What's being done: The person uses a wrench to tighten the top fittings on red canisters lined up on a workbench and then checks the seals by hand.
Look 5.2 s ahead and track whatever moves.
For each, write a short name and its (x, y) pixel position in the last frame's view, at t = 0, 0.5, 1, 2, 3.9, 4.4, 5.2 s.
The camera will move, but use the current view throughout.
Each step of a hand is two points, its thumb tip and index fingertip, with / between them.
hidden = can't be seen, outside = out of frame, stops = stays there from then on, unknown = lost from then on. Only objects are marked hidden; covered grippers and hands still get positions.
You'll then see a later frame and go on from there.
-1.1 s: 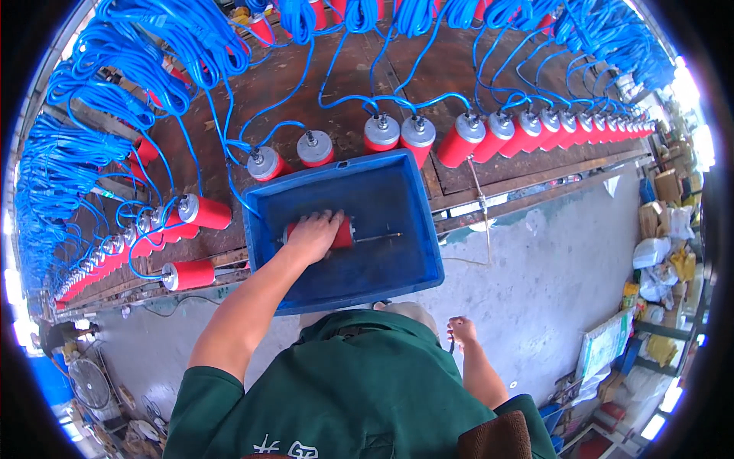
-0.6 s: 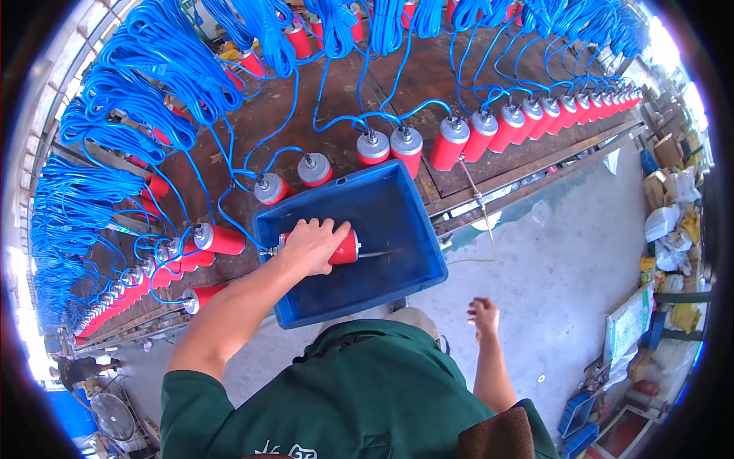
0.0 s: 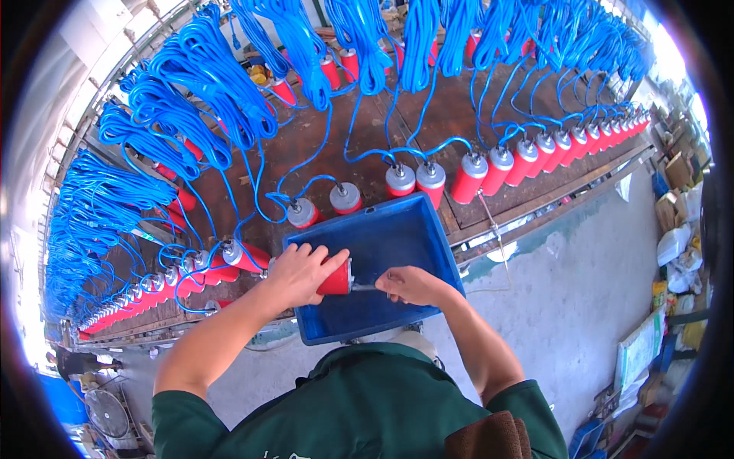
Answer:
red canister with grey cap and blue cable: (314, 275) (295, 292) (301, 290) (302, 292) (305, 293) (309, 290) (307, 297)
thin metal rod fitting: (373, 288) (349, 295) (353, 291) (356, 293) (353, 295) hidden hidden
left hand: (317, 299)/(345, 251) (304, 309)/(316, 266) (306, 307)/(316, 264) (309, 310)/(320, 267) (308, 308)/(321, 268) (315, 308)/(321, 267) (271, 286)/(273, 287)
right hand: (376, 283)/(383, 284) (351, 305)/(346, 281) (364, 292)/(369, 282) (373, 294)/(363, 285) (350, 300)/(354, 292) (319, 290)/(334, 284) (316, 313)/(322, 279)

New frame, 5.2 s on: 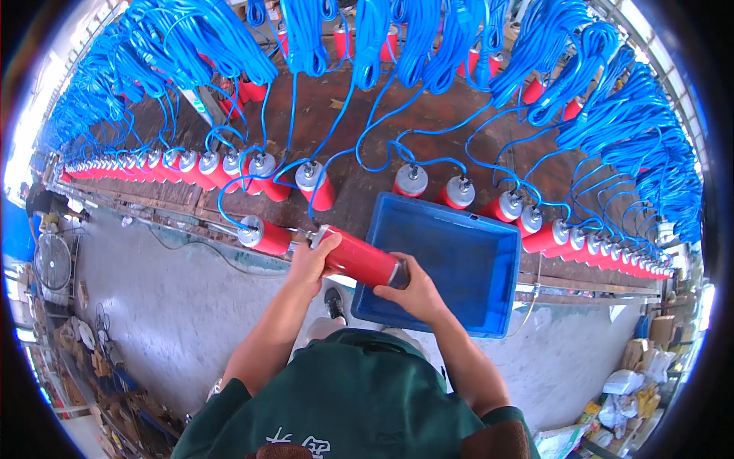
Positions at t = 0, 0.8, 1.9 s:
red canister with grey cap and blue cable: (359, 259) (354, 191) (350, 190)
left hand: (337, 233)/(329, 231) (369, 192)/(346, 165) (330, 215)/(309, 208)
right hand: (377, 286)/(394, 253) (453, 295)/(455, 283) (458, 292)/(456, 286)

